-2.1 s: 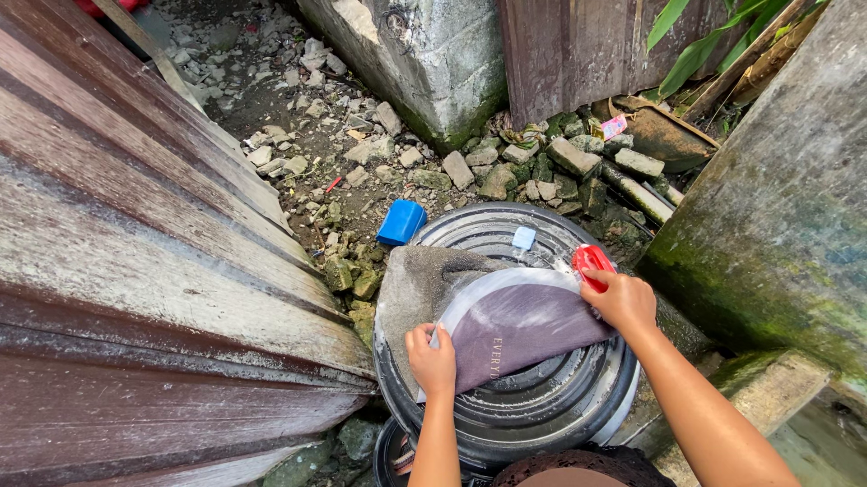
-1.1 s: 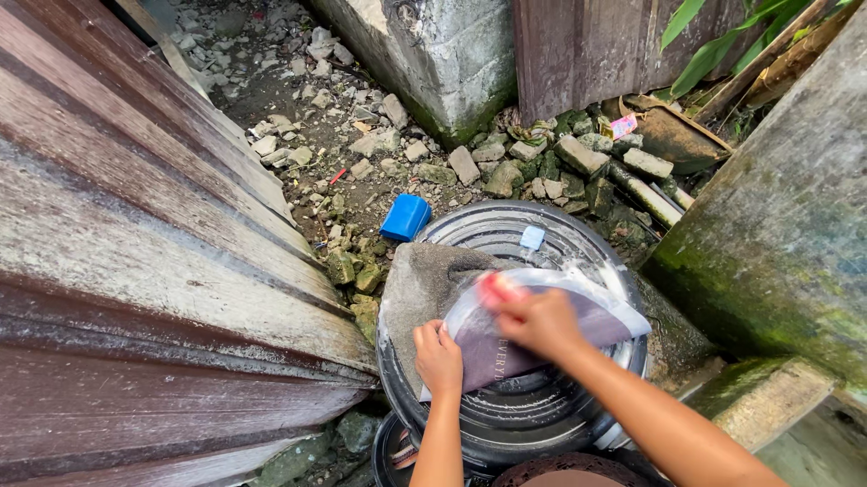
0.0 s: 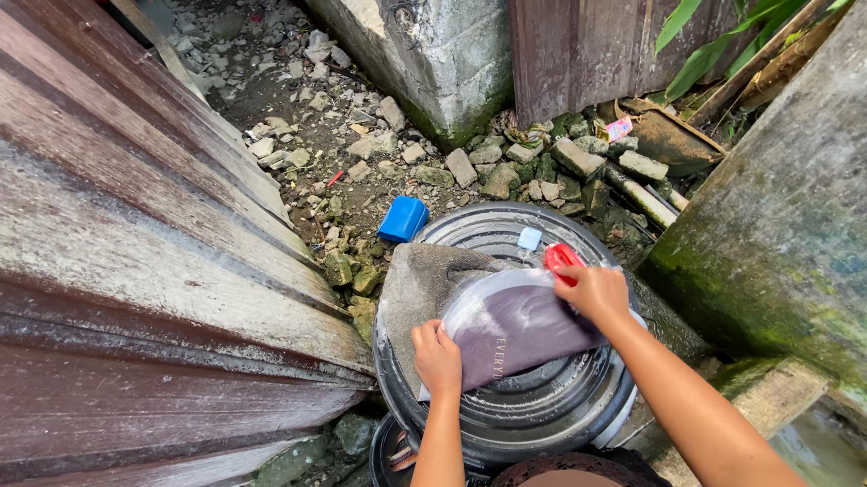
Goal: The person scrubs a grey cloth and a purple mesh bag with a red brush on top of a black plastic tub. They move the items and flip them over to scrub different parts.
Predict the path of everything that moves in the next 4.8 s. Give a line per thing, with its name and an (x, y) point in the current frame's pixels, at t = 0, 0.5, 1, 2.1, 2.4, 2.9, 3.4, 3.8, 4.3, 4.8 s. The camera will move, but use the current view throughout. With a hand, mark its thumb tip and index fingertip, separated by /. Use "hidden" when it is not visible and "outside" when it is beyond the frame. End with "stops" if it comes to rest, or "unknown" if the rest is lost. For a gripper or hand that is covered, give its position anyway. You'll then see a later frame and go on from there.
red scrubbing brush: (564, 262) (497, 294) (476, 325) (503, 278) (477, 299) (452, 323) (455, 320) (454, 337) (455, 332) (458, 325)
left hand: (440, 326)/(438, 324) (441, 326)/(438, 325) (441, 328)/(438, 326) (441, 326)/(438, 324) (440, 329)/(436, 326) (424, 345)/(410, 334) stops
right hand: (550, 282)/(551, 273) (500, 316)/(494, 307) (484, 344)/(474, 333) (495, 308)/(490, 299) (480, 324)/(477, 313) (465, 345)/(456, 336) (464, 345)/(455, 336) (465, 357)/(459, 348) (468, 352)/(457, 342) (465, 350)/(458, 340)

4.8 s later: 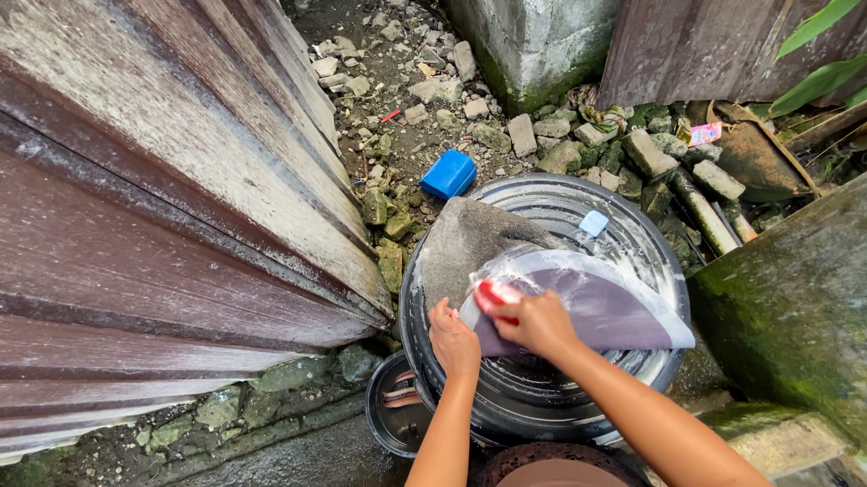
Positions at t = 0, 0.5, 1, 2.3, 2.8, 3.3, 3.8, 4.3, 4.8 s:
red scrubbing brush: (497, 299) (504, 291) (513, 283) (484, 314) (493, 309) (496, 303) (495, 303) (515, 289) (542, 278)
left hand: (456, 314)/(443, 301) (456, 314)/(444, 301) (456, 315)/(445, 302) (456, 317)/(446, 304) (455, 317)/(445, 304) (456, 317)/(445, 305) (456, 319)/(445, 306) (455, 320)/(444, 308) (484, 323)/(479, 295)
right hand: (500, 324)/(494, 313) (503, 321)/(500, 311) (509, 312)/(506, 301) (495, 334)/(485, 325) (498, 333)/(490, 320) (503, 326)/(495, 317) (500, 326)/(492, 315) (516, 315)/(512, 304) (539, 302)/(539, 287)

